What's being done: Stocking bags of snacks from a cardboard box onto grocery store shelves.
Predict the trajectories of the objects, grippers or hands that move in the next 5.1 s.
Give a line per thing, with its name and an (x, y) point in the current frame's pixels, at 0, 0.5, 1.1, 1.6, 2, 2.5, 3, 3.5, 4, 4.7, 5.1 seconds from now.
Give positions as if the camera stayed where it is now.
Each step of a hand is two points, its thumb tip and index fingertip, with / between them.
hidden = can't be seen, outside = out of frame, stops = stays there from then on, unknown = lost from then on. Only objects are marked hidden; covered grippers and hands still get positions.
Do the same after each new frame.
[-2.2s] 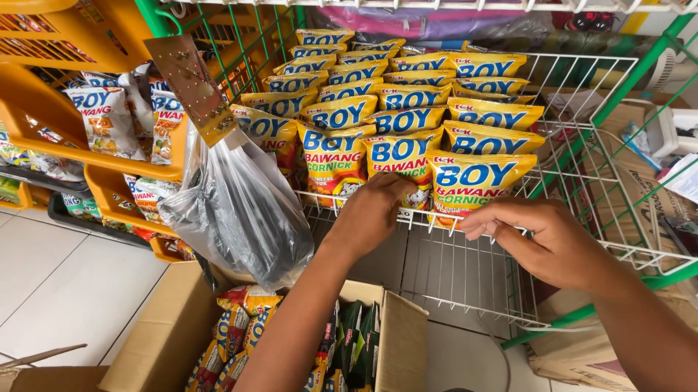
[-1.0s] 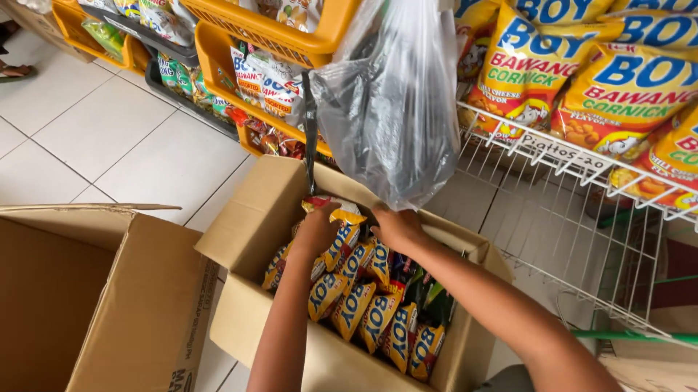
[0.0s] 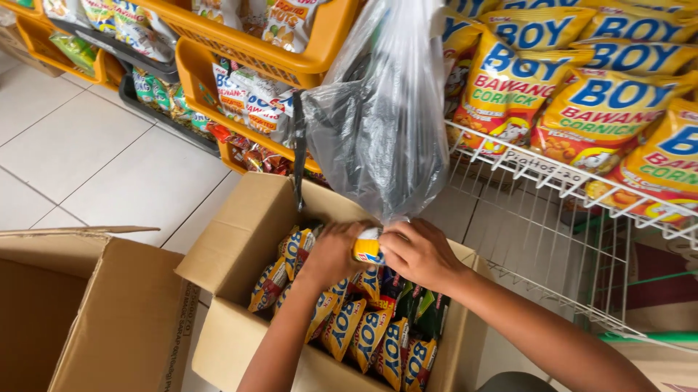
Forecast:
yellow Boy Bawang snack bag: (368, 246) (462, 282) (570, 281) (625, 269) outside outside outside outside outside outside outside
left hand: (369, 265)/(368, 219) (451, 305)/(443, 259) (557, 311)/(540, 263) (618, 305)/(589, 251) (611, 145)/(609, 135) outside outside outside outside outside outside
right hand: (384, 251)/(383, 245) (467, 296)/(459, 257) (584, 334)/(606, 238) (613, 306)/(625, 258) outside outside outside outside outside outside outside

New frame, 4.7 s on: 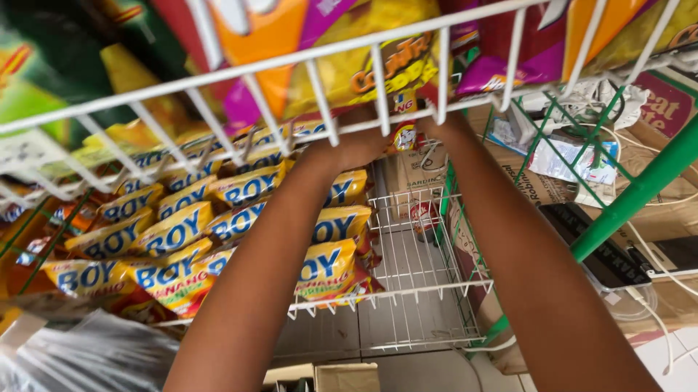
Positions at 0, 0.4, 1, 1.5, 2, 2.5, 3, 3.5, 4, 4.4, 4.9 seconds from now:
yellow Boy Bawang snack bag: hidden hidden outside outside outside outside outside outside outside (477, 172) (406, 99)
left hand: (391, 131)/(395, 114) outside/(320, 342) outside outside outside outside outside outside outside/(392, 390) (444, 206)/(433, 172) (407, 128)/(380, 103)
right hand: (413, 103)/(416, 80) (379, 247)/(375, 230) outside outside outside outside outside (348, 391)/(340, 370) outside/(423, 375) (472, 201)/(485, 159) (416, 124)/(419, 100)

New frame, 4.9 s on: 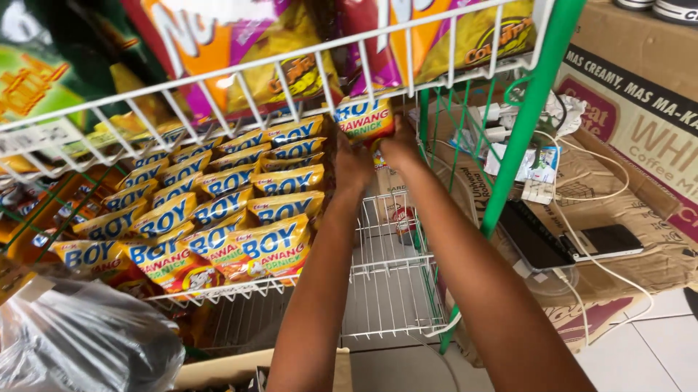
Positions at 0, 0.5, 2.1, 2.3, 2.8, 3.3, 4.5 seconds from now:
yellow Boy Bawang snack bag: (365, 123) (362, 137) (356, 137) stops
left hand: (365, 146)/(344, 126) (359, 160)/(339, 139) outside/(259, 349) outside outside outside outside
right hand: (377, 143)/(380, 124) (378, 144)/(379, 122) (385, 336)/(364, 300) outside outside outside outside

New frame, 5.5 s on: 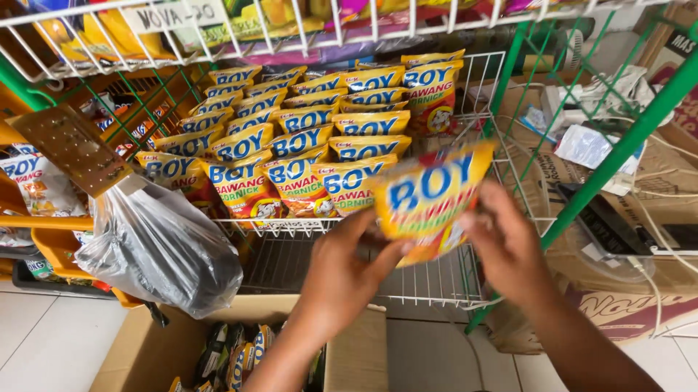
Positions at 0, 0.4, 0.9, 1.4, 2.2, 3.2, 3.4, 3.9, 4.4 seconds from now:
yellow Boy Bawang snack bag: (431, 204) (467, 88) (438, 85) (435, 96) (435, 98) hidden hidden hidden hidden
yellow Boy Bawang snack bag: hidden hidden hidden hidden hidden (218, 381) (218, 381) (222, 366) (219, 347)
left hand: (405, 247)/(392, 215) (457, 134)/(444, 108) (431, 123)/(425, 100) (429, 126)/(418, 111) (433, 133)/(421, 115) (217, 350)/(225, 348) (220, 349)/(224, 342) (224, 345)/(232, 334) (225, 350)/(223, 326)
right hand: (465, 219)/(460, 190) (475, 103)/(483, 80) (448, 96)/(455, 84) (444, 111)/(444, 95) (446, 116)/(450, 106) (264, 368)/(254, 360) (242, 387)/(236, 375) (235, 379)/(240, 377) (244, 328)/(240, 322)

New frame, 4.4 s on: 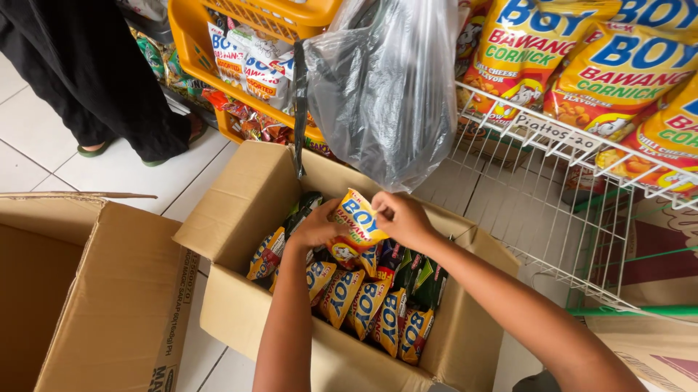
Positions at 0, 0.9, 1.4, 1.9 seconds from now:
yellow Boy Bawang snack bag: (356, 226) (403, 230) (459, 236) outside
left hand: (346, 228)/(346, 203) (386, 223)/(382, 220) (435, 230)/(420, 231) (679, 278)/(661, 238)
right hand: (377, 217)/(376, 209) (414, 246)/(411, 231) (461, 253)/(453, 238) outside

